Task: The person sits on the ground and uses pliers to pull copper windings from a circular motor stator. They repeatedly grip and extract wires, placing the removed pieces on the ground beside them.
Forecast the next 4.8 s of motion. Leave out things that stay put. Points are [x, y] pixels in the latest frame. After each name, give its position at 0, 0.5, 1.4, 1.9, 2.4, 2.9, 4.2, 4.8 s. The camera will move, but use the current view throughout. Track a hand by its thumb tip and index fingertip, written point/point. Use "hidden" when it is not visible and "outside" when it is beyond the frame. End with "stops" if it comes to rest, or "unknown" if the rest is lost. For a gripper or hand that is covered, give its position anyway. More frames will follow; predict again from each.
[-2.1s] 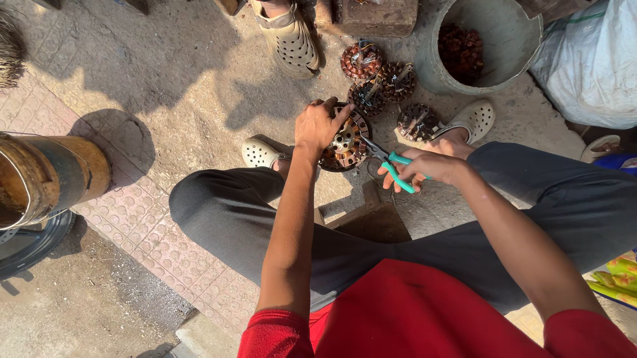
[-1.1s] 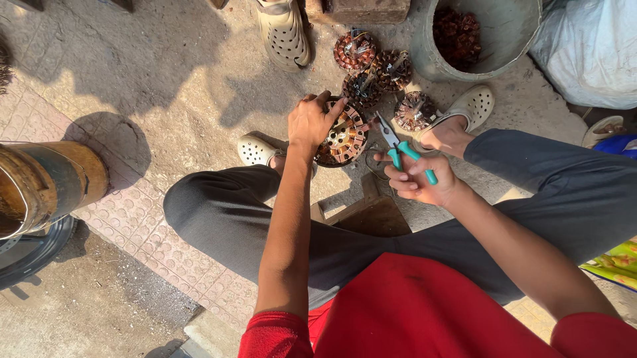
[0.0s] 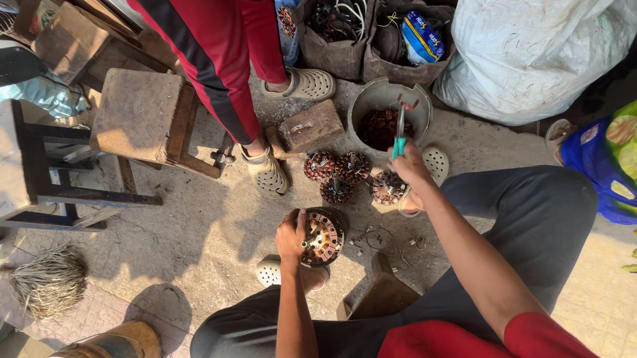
teal-handled pliers: [400, 134] [371, 183] [358, 197] [366, 209] [379, 248] [380, 242] [368, 234] [365, 231]
large round motor stator: [317, 237] [315, 224] [317, 216] [318, 223] [322, 231] [324, 231] [326, 230] [329, 228]
left hand: [302, 211]/[298, 210] [300, 200]/[298, 202] [301, 201]/[288, 198] [300, 200]/[292, 202] [306, 210]/[297, 212] [307, 210]/[299, 213] stops
right hand: [400, 173]/[399, 150] [376, 194]/[371, 187] [370, 208]/[365, 204] [380, 221]/[375, 218] [388, 257]/[379, 255] [382, 246]/[381, 254] [383, 240]/[390, 234] [385, 233]/[392, 230]

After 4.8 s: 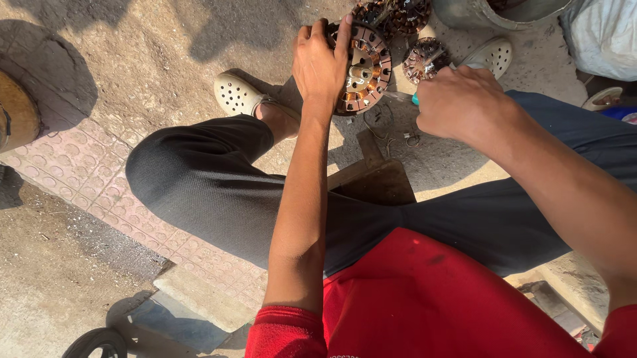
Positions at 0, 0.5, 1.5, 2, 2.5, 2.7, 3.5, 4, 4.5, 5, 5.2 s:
teal-handled pliers: [408, 98] [409, 104] [411, 115] [409, 112] [411, 101] [406, 99] [402, 104] [397, 115] [398, 111] [439, 84] [519, 42]
copper winding piece: hidden hidden hidden hidden hidden hidden [374, 86] [374, 86] [370, 91] [425, 44] hidden
left hand: [348, 22]/[323, 22] [347, 22]/[323, 23] [341, 21]/[322, 21] [338, 27]/[323, 30] [343, 33]/[327, 40] [346, 34]/[329, 38] [342, 39]/[325, 43] [341, 35]/[324, 42] [350, 34]/[327, 42] [353, 33]/[331, 38] [353, 32]/[326, 22]
right hand: [437, 114]/[439, 114] [426, 109]/[430, 106] [421, 129]/[427, 123] [419, 122]/[415, 111] [421, 113]/[419, 99] [418, 112]/[420, 99] [396, 111]/[406, 91] [399, 119]/[400, 135] [400, 135]/[411, 121] [432, 105]/[427, 90] [493, 79]/[483, 49]

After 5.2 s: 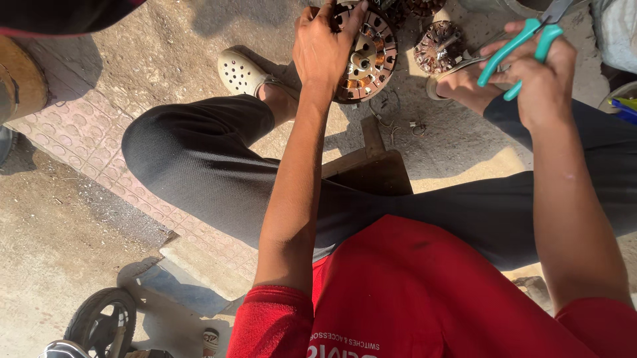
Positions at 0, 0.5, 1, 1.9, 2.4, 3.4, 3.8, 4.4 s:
teal-handled pliers: [538, 32] [488, 57] [443, 59] [416, 65] [414, 65] [423, 110] [580, 23] [443, 81]
copper winding piece: hidden hidden hidden [375, 58] [384, 61] [404, 65] hidden hidden
right hand: [506, 71]/[499, 38] [485, 80]/[480, 51] [445, 101]/[428, 65] [458, 86]/[430, 64] [437, 62]/[421, 38] [443, 103]/[429, 122] [540, 33]/[539, 16] [430, 101]/[418, 94]

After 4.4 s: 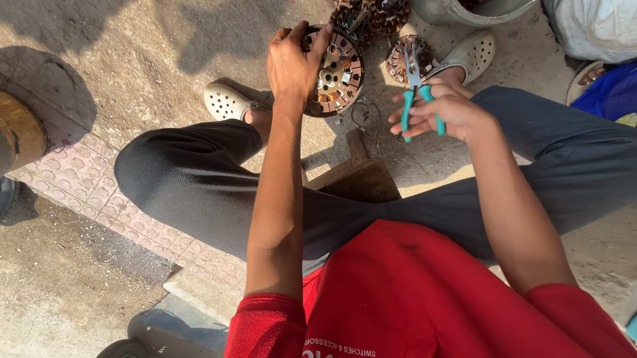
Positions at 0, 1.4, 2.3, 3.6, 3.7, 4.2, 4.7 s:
teal-handled pliers: [416, 89] [381, 100] [376, 95] [379, 88] [381, 89] [386, 91] [379, 108]
left hand: [327, 31]/[304, 22] [337, 23]/[317, 26] [311, 34]/[304, 30] [321, 29]/[314, 25] [318, 30]/[312, 26] [322, 31]/[314, 28] [325, 28]/[314, 26]
right hand: [407, 109]/[395, 104] [393, 113]/[395, 104] [401, 105]/[393, 89] [385, 94]/[381, 77] [383, 104]/[393, 95] [392, 100]/[404, 102] [378, 119]/[379, 133]

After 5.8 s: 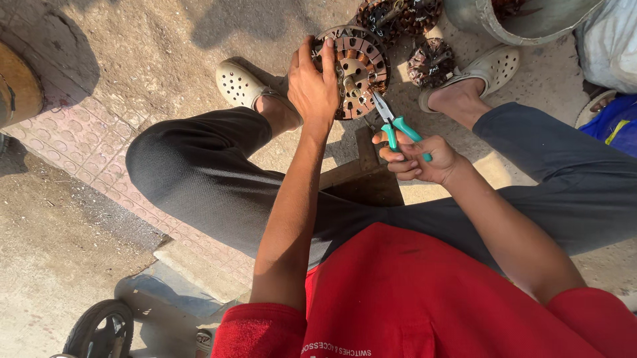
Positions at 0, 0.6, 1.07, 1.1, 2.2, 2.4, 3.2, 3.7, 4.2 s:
teal-handled pliers: [392, 124] [389, 119] [416, 154] [419, 154] [437, 173] [440, 170] [382, 134] [392, 146] [401, 137]
copper winding piece: [370, 91] [374, 80] [401, 111] [405, 111] [495, 54] hidden hidden hidden hidden
left hand: [326, 41]/[309, 37] [325, 36]/[308, 30] [329, 32]/[309, 27] [329, 32]/[309, 27] [495, 57]/[494, 38] [515, 38]/[513, 15] [323, 102]/[308, 28] [335, 105]/[309, 33] [338, 103]/[309, 34]
right hand: [411, 141]/[386, 139] [380, 143]/[384, 140] [428, 157]/[409, 170] [428, 154]/[406, 169] [433, 196]/[422, 185] [433, 189]/[423, 176] [380, 140]/[369, 145] [397, 156]/[386, 163] [408, 153]/[419, 155]

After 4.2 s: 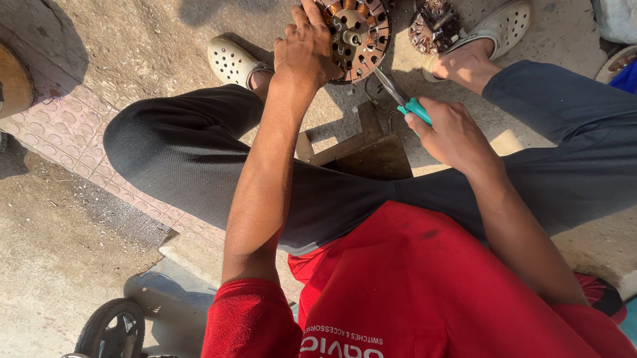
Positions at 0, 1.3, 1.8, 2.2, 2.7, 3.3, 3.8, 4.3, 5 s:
teal-handled pliers: [405, 101] [414, 97] [434, 99] [397, 109] [389, 98] [386, 98] [379, 94] [380, 91] [372, 98]
left hand: [337, 74]/outside [354, 48]/outside [359, 38]/[355, 29] [344, 45]/[353, 25] [383, 22]/[366, 15] outside outside/[334, 1] outside outside
right hand: [414, 118]/[426, 121] [392, 121]/[398, 107] [415, 123]/[401, 112] [398, 134]/[392, 106] [388, 117]/[395, 92] [385, 107]/[389, 88] [375, 105]/[389, 96] [373, 114]/[384, 117] [360, 110]/[380, 86]

